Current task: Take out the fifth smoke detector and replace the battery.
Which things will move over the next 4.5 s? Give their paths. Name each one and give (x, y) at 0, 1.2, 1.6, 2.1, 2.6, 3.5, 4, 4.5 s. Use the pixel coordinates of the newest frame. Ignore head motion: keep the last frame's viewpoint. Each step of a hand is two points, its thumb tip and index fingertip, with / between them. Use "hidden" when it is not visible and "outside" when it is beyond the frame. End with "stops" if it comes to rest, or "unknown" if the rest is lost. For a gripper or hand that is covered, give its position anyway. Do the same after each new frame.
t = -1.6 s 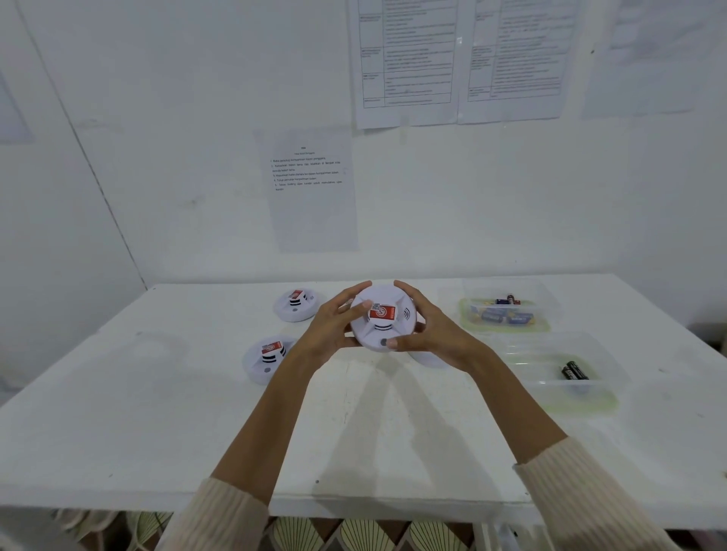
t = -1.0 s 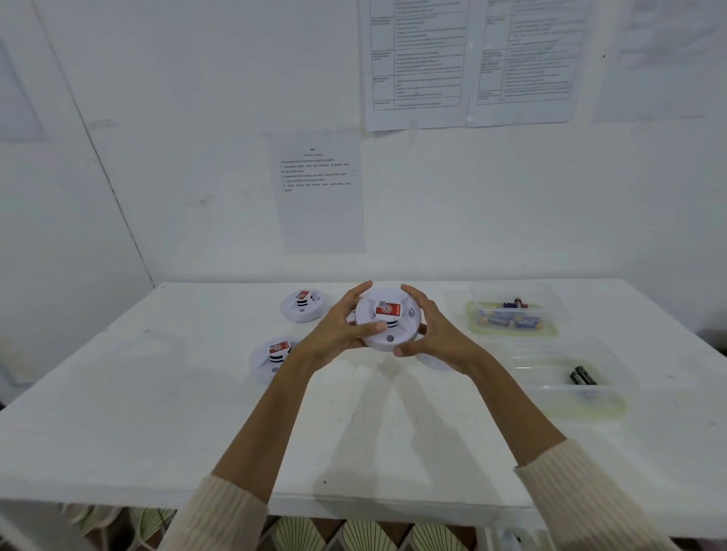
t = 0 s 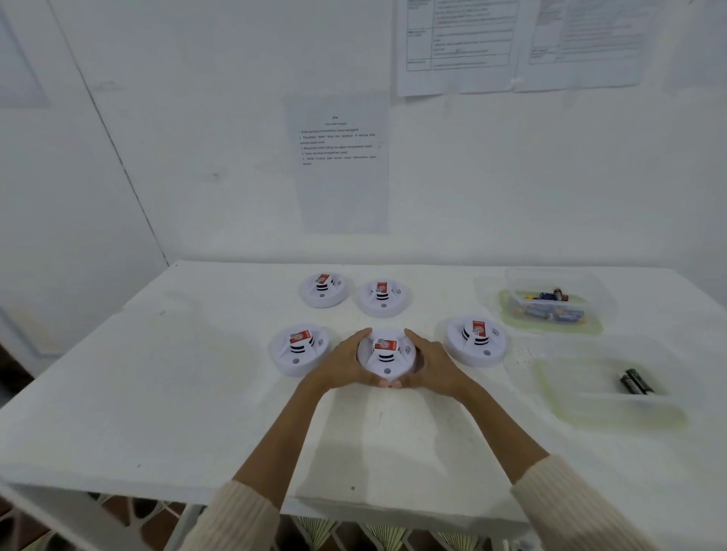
white round smoke detector: (476, 340) (476, 340) (477, 335) (481, 328) (509, 286) (482, 309) (454, 296) (402, 292)
white smoke detector back plate: hidden hidden hidden hidden hidden (483, 307) (494, 278) (464, 335)
red AA battery: hidden hidden hidden hidden hidden hidden (457, 304) (406, 299)
red AA battery: hidden hidden hidden hidden hidden hidden (458, 313) (407, 307)
left hand: (382, 382)/(367, 332) (458, 349)/(453, 299) (468, 369)/(459, 314) (494, 356)/(469, 308) (485, 253)/(529, 272) (464, 275)/(501, 290) (433, 265)/(466, 273) (389, 267)/(414, 272)
right hand: (392, 390)/(404, 335) (470, 356)/(489, 298) (472, 357)/(495, 310) (474, 341)/(501, 303) (506, 274)/(519, 248) (471, 313)/(496, 270) (472, 289)/(513, 247) (451, 348)/(486, 314)

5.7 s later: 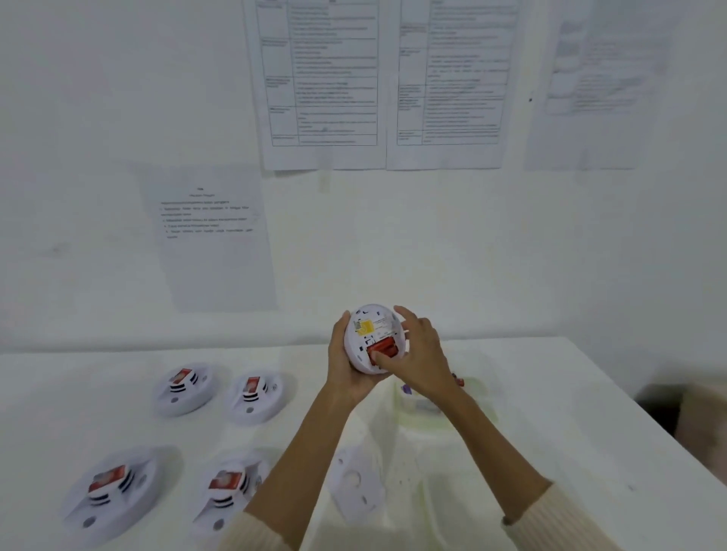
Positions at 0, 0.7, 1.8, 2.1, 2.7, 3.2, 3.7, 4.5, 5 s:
white round smoke detector: (375, 339) (409, 330) (411, 326) (407, 318) (406, 333) (409, 338) (414, 342) (406, 338) (415, 364)
red AA battery: (382, 344) (415, 337) (437, 374) (444, 385) (444, 385) (444, 385) (444, 385) (444, 385) hidden
red AA battery: (385, 352) (418, 342) (419, 339) (417, 329) (417, 313) (411, 319) (421, 323) (433, 386) hidden
left hand: (352, 313)/(391, 316) (398, 308)/(419, 312) (403, 301)/(427, 308) (406, 299)/(411, 300) (387, 296)/(422, 309) (394, 305)/(424, 316) (404, 311)/(416, 321) (400, 307)/(405, 317) (387, 333)/(431, 339)
right hand: (371, 352)/(395, 304) (397, 344)/(417, 297) (417, 369)/(424, 310) (410, 310)/(412, 316) (407, 365)/(414, 292) (407, 318)/(416, 298) (403, 318)/(414, 310) (404, 357)/(410, 303) (424, 359)/(416, 317)

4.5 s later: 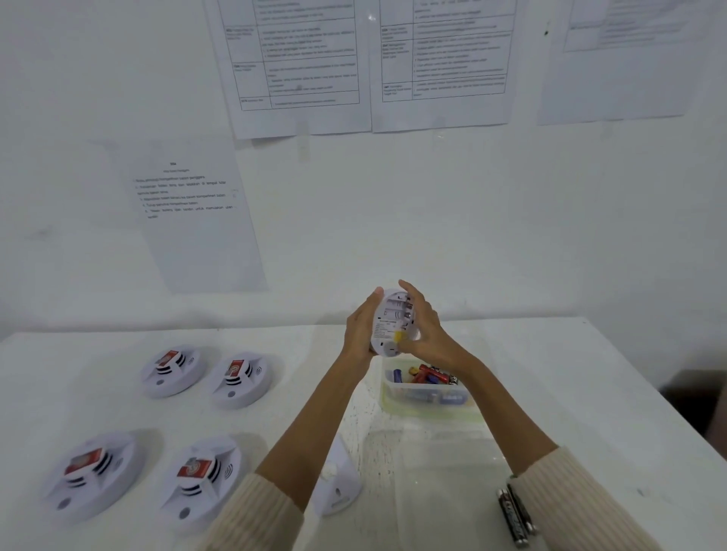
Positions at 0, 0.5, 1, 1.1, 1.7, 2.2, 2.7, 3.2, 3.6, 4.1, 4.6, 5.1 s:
white round smoke detector: (393, 323) (397, 352) (418, 437) (422, 451) (431, 466) (433, 476) (441, 449) (430, 443) (433, 444) (423, 452) (416, 450) (422, 448)
black AA battery: (512, 517) (512, 517) hidden hidden hidden (488, 476) (452, 415) (423, 417) (424, 414) (417, 424) (412, 422) (418, 419)
black AA battery: (524, 510) (524, 510) (524, 510) (524, 510) (524, 510) (524, 510) (524, 510) (524, 510) (524, 510) (503, 497) (479, 483) (421, 432)
left hand: (384, 289)/(395, 299) (366, 318)/(415, 325) (393, 390)/(440, 407) (397, 403)/(443, 417) (409, 413)/(457, 440) (412, 417)/(462, 452) (403, 399)/(454, 408) (395, 396)/(447, 406) (415, 405)/(448, 409) (394, 404)/(440, 418) (382, 404)/(437, 418) (389, 397)/(437, 413)
right hand: (390, 344)/(397, 284) (407, 347)/(400, 300) (444, 421)/(437, 377) (459, 440)/(443, 404) (491, 505)/(494, 473) (490, 516)/(481, 486) (462, 415)/(478, 408) (449, 420)/(455, 417) (442, 419)/(441, 398) (499, 500)/(508, 472) (488, 472)/(486, 478) (414, 419)/(417, 412)

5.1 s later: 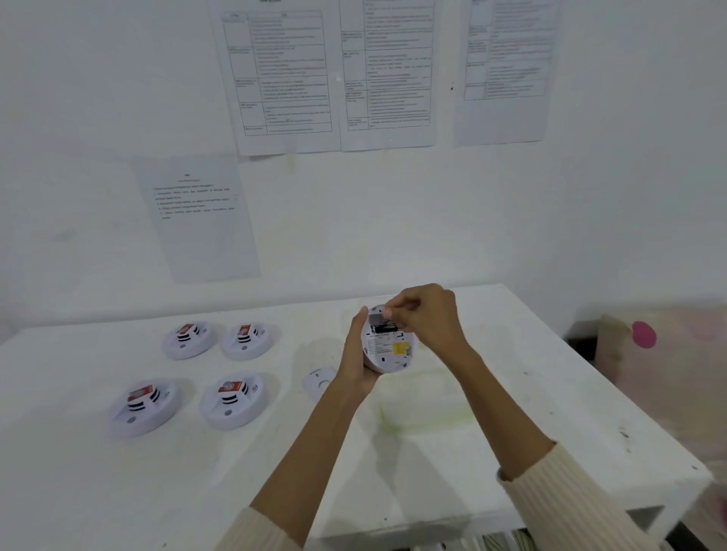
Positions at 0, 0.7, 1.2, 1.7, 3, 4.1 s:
white round smoke detector: (389, 339) (391, 342) (399, 344) (361, 352) (244, 365) (261, 346)
white smoke detector back plate: (321, 384) (321, 384) (321, 384) hidden (320, 381) (264, 341)
black AA battery: (385, 328) (389, 332) (392, 334) (357, 341) (241, 354) hidden
black AA battery: (386, 315) (390, 323) (395, 324) (358, 331) (228, 344) hidden
left hand: (367, 312)/(396, 317) (361, 310)/(391, 319) (385, 316)/(408, 323) (342, 323)/(370, 327) (228, 339)/(261, 335) (240, 329)/(268, 320)
right hand: (382, 310)/(384, 308) (365, 317)/(387, 310) (386, 319)/(393, 313) (370, 321)/(358, 318) (308, 395)/(318, 374) (251, 354)/(259, 323)

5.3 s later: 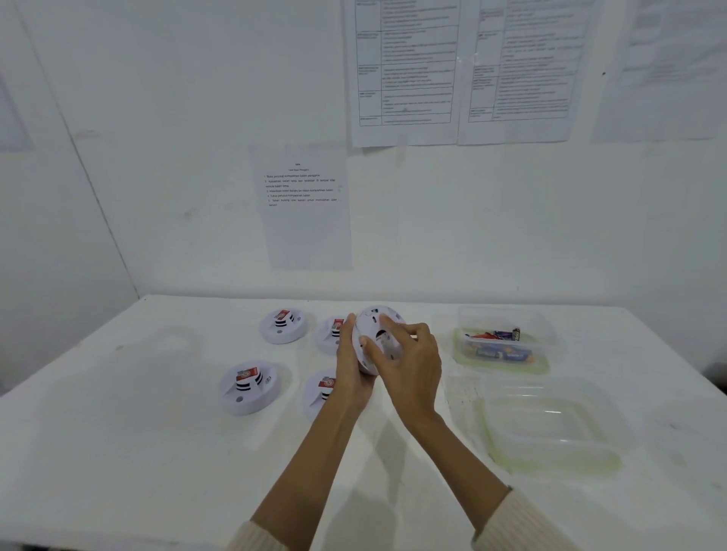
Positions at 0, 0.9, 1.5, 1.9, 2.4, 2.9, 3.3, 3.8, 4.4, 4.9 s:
white round smoke detector: (378, 339) (404, 305) (416, 315) (412, 330) stops
left hand: (352, 317)/(380, 316) (367, 293)/(390, 293) (398, 317)/(398, 301) (406, 326)/(397, 304) (409, 328)/(400, 305) (402, 329)/(394, 309) (400, 330)/(395, 309) (398, 328)/(395, 309) (396, 326)/(395, 303) (392, 324)/(389, 304)
right hand: (364, 337)/(383, 313) (398, 328)/(401, 312) (433, 317)/(441, 294) (410, 347)/(428, 298) (408, 351)/(427, 305) (410, 351)/(427, 307) (413, 344)/(427, 306) (436, 329)/(434, 310) (435, 324)/(436, 304) (431, 326)/(431, 306)

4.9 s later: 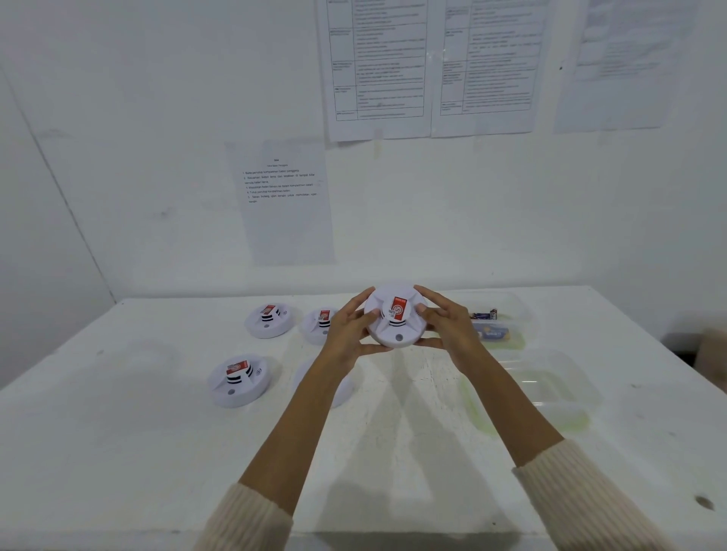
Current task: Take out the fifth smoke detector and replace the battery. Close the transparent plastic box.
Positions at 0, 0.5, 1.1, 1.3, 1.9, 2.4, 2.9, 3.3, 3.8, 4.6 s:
white round smoke detector: (396, 315) (397, 316) (397, 314) (394, 312) (401, 310) (400, 313) (396, 347) (393, 350) (399, 350) (399, 350)
left hand: (378, 309)/(374, 290) (379, 312)/(375, 294) (381, 310)/(376, 292) (378, 307)/(374, 290) (400, 335)/(377, 292) (400, 338)/(381, 293) (388, 353)/(393, 343) (390, 362)/(384, 336) (394, 352)/(393, 322) (490, 369)/(468, 344)
right hand: (414, 307)/(414, 289) (415, 309)/(414, 291) (415, 307)/(414, 289) (409, 317)/(410, 289) (405, 340)/(412, 293) (405, 342)/(414, 298) (398, 362)/(409, 336) (399, 376)/(403, 345) (409, 352)/(414, 317) (569, 375)/(559, 342)

